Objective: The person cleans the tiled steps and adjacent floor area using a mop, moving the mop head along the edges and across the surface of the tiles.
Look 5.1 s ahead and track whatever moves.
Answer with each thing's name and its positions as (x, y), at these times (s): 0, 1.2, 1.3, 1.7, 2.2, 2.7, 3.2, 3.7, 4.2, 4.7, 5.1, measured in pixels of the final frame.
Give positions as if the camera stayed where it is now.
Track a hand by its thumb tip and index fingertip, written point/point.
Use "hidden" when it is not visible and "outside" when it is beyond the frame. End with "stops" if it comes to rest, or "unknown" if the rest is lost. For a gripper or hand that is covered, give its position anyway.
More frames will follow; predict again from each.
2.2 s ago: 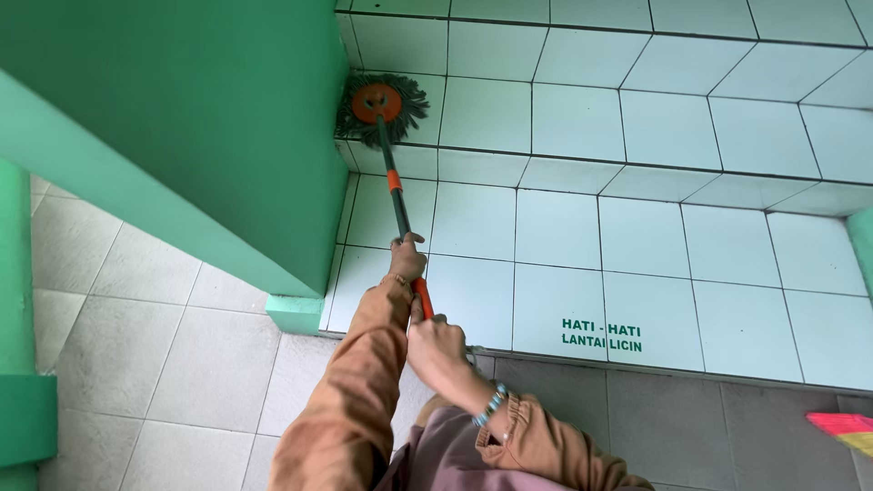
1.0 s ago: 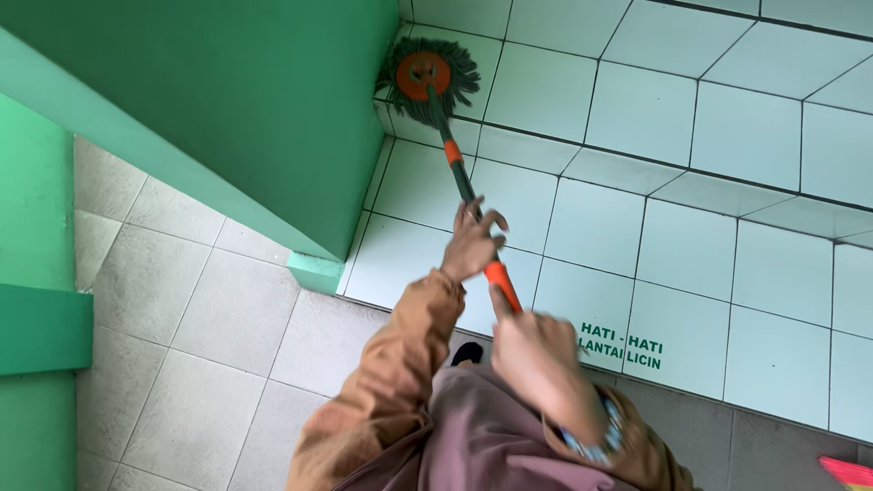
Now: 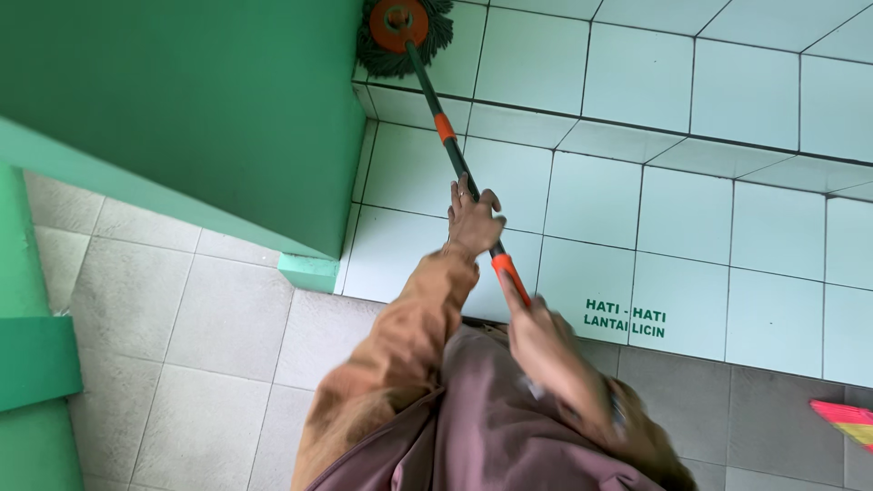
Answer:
gray and orange spin mop: (445, 128) (454, 149) (473, 157) (454, 121) (466, 131) (522, 144) (478, 136) (570, 104) (543, 100) (530, 118) (502, 118)
left hand: (500, 226)/(495, 211) (500, 218)/(501, 200) (522, 225)/(522, 204) (507, 190)/(502, 173) (531, 202)/(530, 181) (604, 233)/(612, 207) (551, 199)/(552, 185) (661, 171)/(673, 149) (604, 156)/(609, 140) (621, 183)/(630, 169) (581, 189)/(584, 179)
right hand: (515, 322)/(511, 269) (538, 316)/(537, 267) (578, 326)/(575, 279) (550, 247)/(543, 215) (573, 259)/(568, 228) (657, 303)/(649, 259) (610, 270)/(599, 234) (739, 236)/(731, 201) (680, 220)/(667, 182) (689, 240)/(682, 206) (651, 239)/(637, 214)

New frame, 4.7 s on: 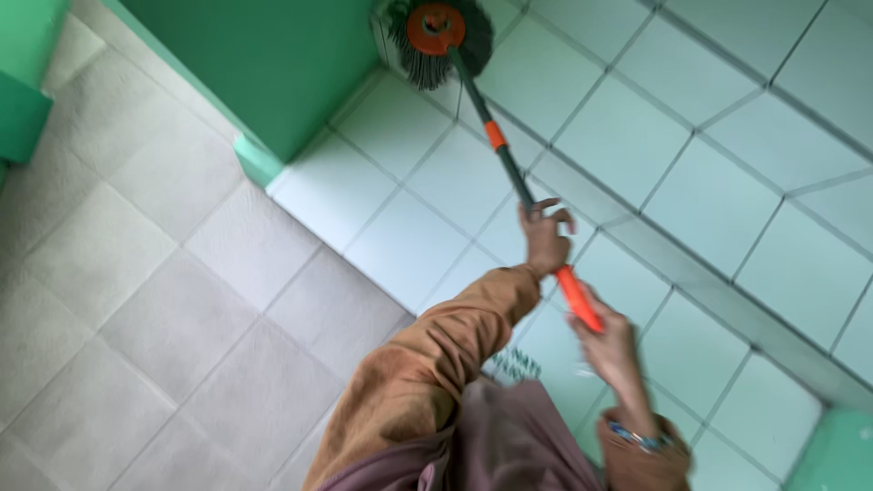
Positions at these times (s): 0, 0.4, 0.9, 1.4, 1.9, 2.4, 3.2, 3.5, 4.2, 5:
gray and orange spin mop: (495, 135) (477, 126) (499, 102) (549, 199) (589, 201) (494, 108) (661, 269) (683, 292) (526, 194) (558, 219)
left hand: (559, 243)/(571, 234) (529, 235)/(534, 226) (535, 207)/(538, 187) (596, 343)/(610, 331) (664, 350)/(655, 331) (523, 213)/(528, 194) (664, 414)/(691, 407) (662, 420)/(682, 410) (532, 289)/(538, 271) (642, 334)/(643, 313)
right hand: (570, 316)/(584, 283) (536, 295)/(544, 271) (536, 263)/(549, 238) (609, 434)/(620, 406) (661, 454)/(685, 412) (525, 276)/(525, 250) outside/(661, 479) outside/(681, 468) (533, 377)/(557, 330) (652, 436)/(659, 382)

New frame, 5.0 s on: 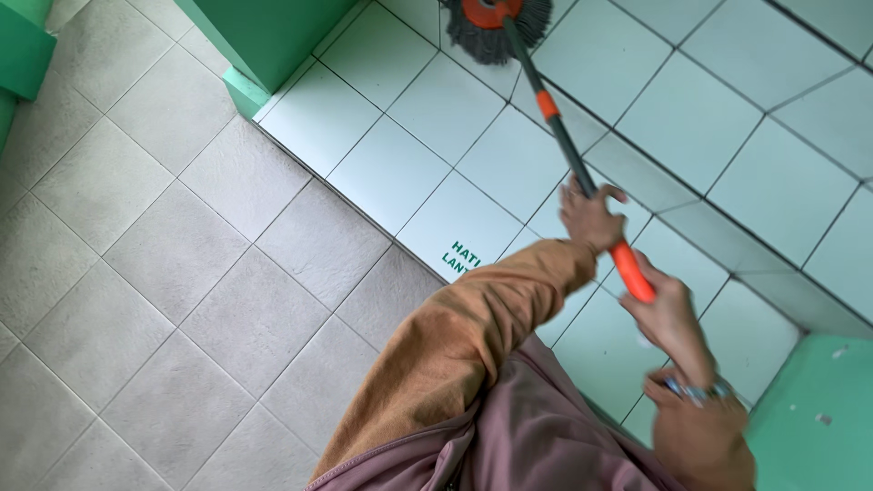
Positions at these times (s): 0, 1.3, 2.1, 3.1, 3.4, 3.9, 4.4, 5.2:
gray and orange spin mop: (547, 105) (424, 22) outside outside outside outside outside outside
left hand: (623, 219)/(625, 198) (440, 144)/(458, 122) (433, 103)/(443, 92) (449, 101)/(455, 78) (447, 78)/(454, 68) (439, 76)/(470, 59) (447, 93)/(474, 73) (418, 153)/(426, 129)
right hand: (625, 298)/(635, 252) (423, 180)/(433, 169) (413, 136)/(429, 126) (412, 135)/(411, 134) (412, 108)/(418, 107) (433, 145)/(432, 140) (454, 147)/(448, 148) (414, 165)/(424, 159)

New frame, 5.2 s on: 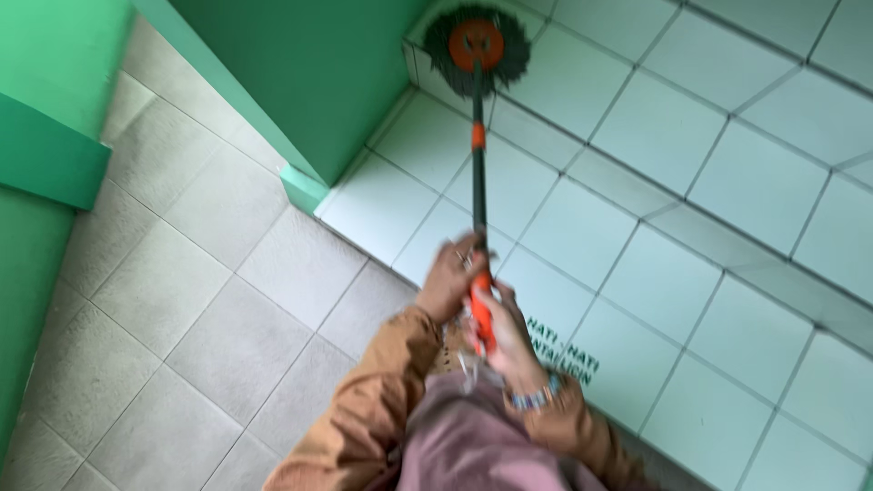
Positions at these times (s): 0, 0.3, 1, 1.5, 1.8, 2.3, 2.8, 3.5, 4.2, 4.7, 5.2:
gray and orange spin mop: (479, 136) (439, 110) (422, 134) (417, 170) (423, 139) (440, 143) (425, 159) (428, 166) (428, 160) (397, 175) (401, 183)
left hand: (484, 281)/(493, 262) (434, 272)/(454, 242) (380, 268)/(375, 248) (338, 327)/(334, 301) (353, 291)/(345, 270) (358, 284)/(359, 251) (339, 304)/(338, 270) (343, 324)/(346, 282) (335, 298)/(343, 274) (286, 322)/(298, 295) (298, 323)/(303, 280)
right hand: (481, 294)/(486, 282) (462, 213)/(451, 216) (401, 228)/(397, 237) (358, 277)/(361, 274) (371, 232)/(375, 237) (418, 188)/(417, 193) (403, 208)/(410, 211) (408, 214)/(408, 218) (408, 205)/(409, 209) (365, 224)/(370, 227) (367, 233)/(372, 234)

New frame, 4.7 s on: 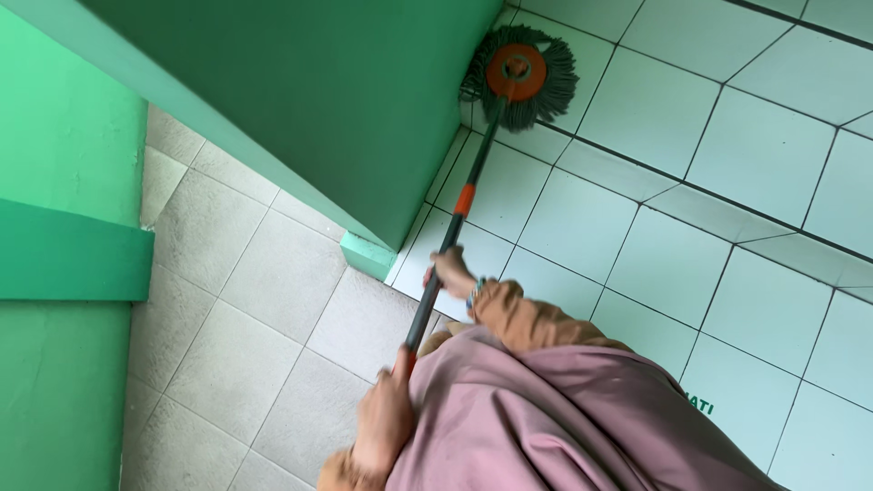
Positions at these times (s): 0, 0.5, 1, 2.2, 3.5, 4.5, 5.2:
gray and orange spin mop: (465, 200) (472, 209) (510, 187) (468, 189) (523, 187) (738, 265) (581, 208)
left hand: (400, 384)/(404, 353) (412, 382)/(406, 337) (441, 344)/(442, 299) (417, 338)/(414, 300) (519, 340)/(503, 297) (686, 375)/(671, 339) (562, 344)/(563, 296)
right hand: (431, 253)/(435, 255) (439, 263)/(443, 264) (480, 223)/(483, 231) (447, 219)/(449, 228) (499, 221)/(504, 226) (693, 283)/(696, 281) (545, 237)/(549, 233)

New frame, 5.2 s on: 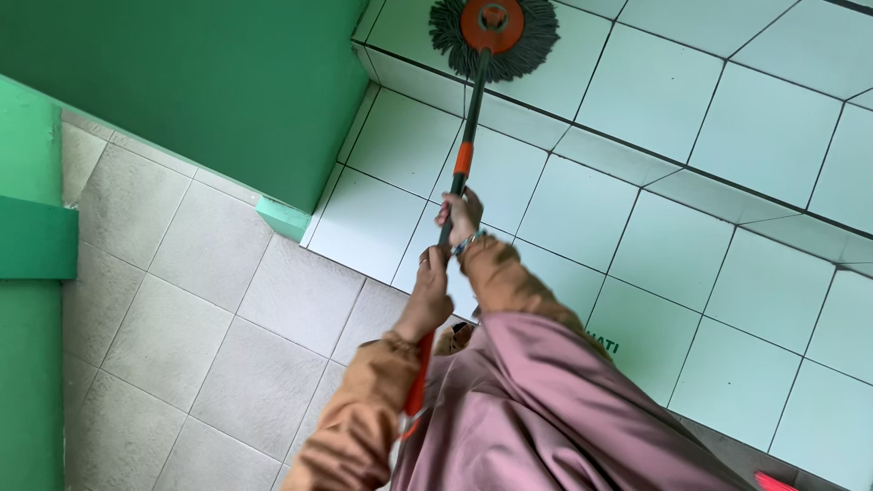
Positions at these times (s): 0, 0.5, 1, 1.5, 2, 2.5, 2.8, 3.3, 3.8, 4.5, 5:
gray and orange spin mop: (464, 160) (498, 149) (497, 174) (466, 195) (486, 186) (512, 162) (537, 193) (583, 191) (490, 144) (731, 196) (667, 216)
left hand: (444, 296)/(441, 249) (468, 274)/(477, 249) (474, 283)/(488, 250) (432, 326)/(441, 297) (448, 318)/(453, 287) (481, 276)/(483, 252) (491, 315)/(499, 301) (506, 283)/(507, 266) (485, 272)/(507, 252) (680, 294)/(707, 297) (611, 332)/(634, 315)
right hand: (441, 193)/(449, 189) (487, 169)/(488, 177) (481, 198)/(479, 206) (444, 232)/(462, 214) (468, 210)/(468, 214) (494, 183)/(493, 187) (517, 217)/(517, 225) (555, 203)/(556, 210) (464, 174)/(467, 173) (688, 201)/(688, 208) (620, 224)/(616, 230)

